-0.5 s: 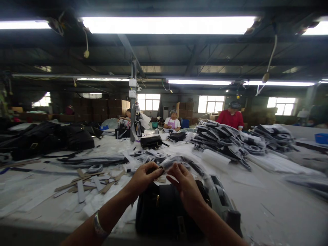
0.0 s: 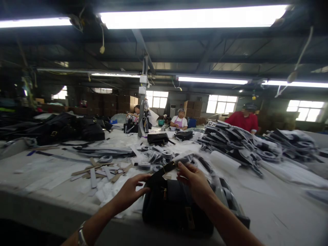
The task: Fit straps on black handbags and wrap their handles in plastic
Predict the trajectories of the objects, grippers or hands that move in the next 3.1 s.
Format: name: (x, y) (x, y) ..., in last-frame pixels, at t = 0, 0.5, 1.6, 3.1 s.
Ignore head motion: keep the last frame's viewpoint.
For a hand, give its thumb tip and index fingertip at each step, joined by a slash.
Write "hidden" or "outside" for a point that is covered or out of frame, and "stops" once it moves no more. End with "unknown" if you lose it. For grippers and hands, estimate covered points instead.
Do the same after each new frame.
black handbag: (177, 207) (171, 207) (172, 208) (169, 206)
left hand: (152, 184)/(153, 176) (145, 178)/(146, 178) (157, 179)/(157, 173) (154, 180)/(152, 173)
right hand: (178, 162)/(176, 166) (149, 179)/(143, 172) (168, 170)/(173, 180) (160, 187)/(158, 176)

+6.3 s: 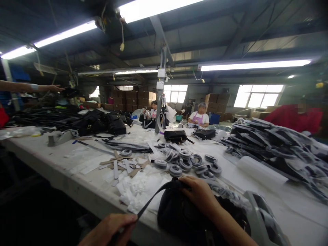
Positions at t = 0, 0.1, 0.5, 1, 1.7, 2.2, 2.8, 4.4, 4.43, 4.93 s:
black handbag: (197, 219) (198, 220) (199, 222) (197, 227) (200, 234) (200, 235) (204, 235) (208, 240) (209, 241) (200, 231)
long clear plastic handle sleeve: (220, 189) (220, 189) (214, 179) (205, 166) (221, 175) (208, 170) (218, 169) (203, 175) (204, 175) (205, 180)
right hand: (181, 187)/(177, 182) (180, 189)/(176, 185) (189, 178)/(189, 175) (203, 175)/(203, 173) (199, 177)/(199, 173) (178, 185)/(179, 189) (181, 183)/(172, 184) (205, 166)/(195, 161) (206, 167)/(196, 161) (268, 204)/(254, 191)

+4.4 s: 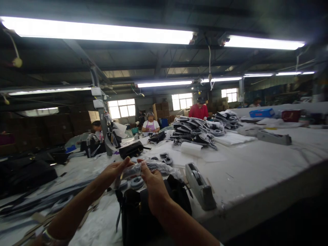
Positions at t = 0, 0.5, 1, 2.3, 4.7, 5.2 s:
black handbag: (155, 210) (154, 211) (159, 209) (154, 200) (161, 198) (160, 203)
long clear plastic handle sleeve: (146, 167) (155, 171) (149, 163) (143, 156) (150, 168) (150, 168)
short clear plastic sleeve: hidden hidden hidden hidden (136, 229) outside
left hand: (134, 160)/(138, 170) (126, 170)/(128, 179) unknown
right hand: (141, 160)/(138, 160) (184, 164)/(178, 160) (149, 158)/(145, 159) (169, 150)/(169, 150) (140, 237)/(138, 240) (140, 240)/outside

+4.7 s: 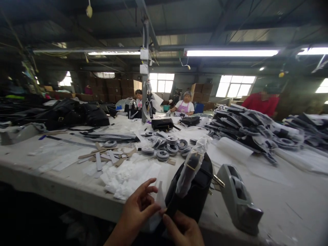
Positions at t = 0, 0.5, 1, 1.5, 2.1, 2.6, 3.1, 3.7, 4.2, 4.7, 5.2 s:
black handbag: (192, 190) (192, 196) (193, 189) (192, 189) (192, 188) (190, 186) (196, 187) (195, 186) (195, 184) (193, 187) (192, 187)
short clear plastic sleeve: (159, 202) (150, 218) outside outside outside outside (167, 221) (170, 221) (169, 220) (169, 216) (160, 232)
left hand: (159, 202)/(154, 180) (152, 195)/(151, 197) (142, 221)/(141, 220) (140, 222)/(140, 218) (138, 222)/(138, 219) (142, 221)/(145, 224) (175, 197)/(179, 203) (173, 205)/(173, 204) (173, 206)/(172, 202) (165, 217)/(174, 204) (146, 239)/(153, 233)
right hand: (164, 216)/(158, 212) (164, 220)/(159, 221) (174, 201)/(167, 195) (175, 201)/(170, 195) (175, 201)/(170, 195) (167, 200)/(163, 198) (188, 204)/(176, 213) (180, 195)/(177, 206) (176, 193)/(178, 211) (175, 197)/(173, 214) (176, 194)/(176, 212)

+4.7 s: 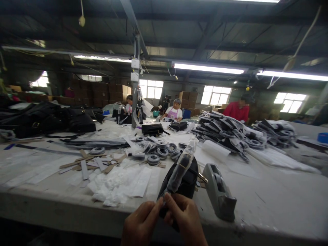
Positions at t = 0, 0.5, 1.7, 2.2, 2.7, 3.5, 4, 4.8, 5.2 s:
short clear plastic sleeve: (161, 210) (153, 226) hidden hidden (162, 207) (162, 210) (163, 217) (164, 219) (162, 215)
left hand: (157, 213)/(165, 199) (140, 234)/(146, 229) unknown
right hand: (166, 192)/(164, 209) (167, 190)/(167, 207) (229, 185)/(224, 190) (236, 201)/(231, 203) (196, 214)/(192, 223) (170, 206)/(168, 209) (169, 207)/(167, 206) (169, 199)/(165, 196) (173, 197)/(163, 191)

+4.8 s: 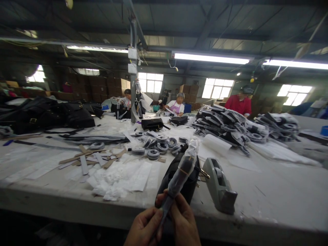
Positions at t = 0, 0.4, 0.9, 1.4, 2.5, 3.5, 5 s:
long clear plastic handle sleeve: (187, 163) (187, 163) (187, 163) (187, 163) (182, 149) (185, 150) (181, 151)
short clear plastic sleeve: (163, 215) (161, 211) (153, 202) (162, 207) (161, 220) (163, 224) (161, 224)
left hand: (164, 208)/(162, 225) (162, 204)/(161, 220) (154, 194)/(157, 203) (166, 195)/(167, 205) (172, 190)/(171, 188) (173, 203)/(172, 198) (170, 191)/(170, 187)
right hand: (169, 195)/(165, 191) (172, 193)/(162, 187) (187, 195)/(183, 191) (176, 183)/(175, 176) (174, 172)/(171, 178) (175, 176)/(176, 186) (174, 183)/(171, 180)

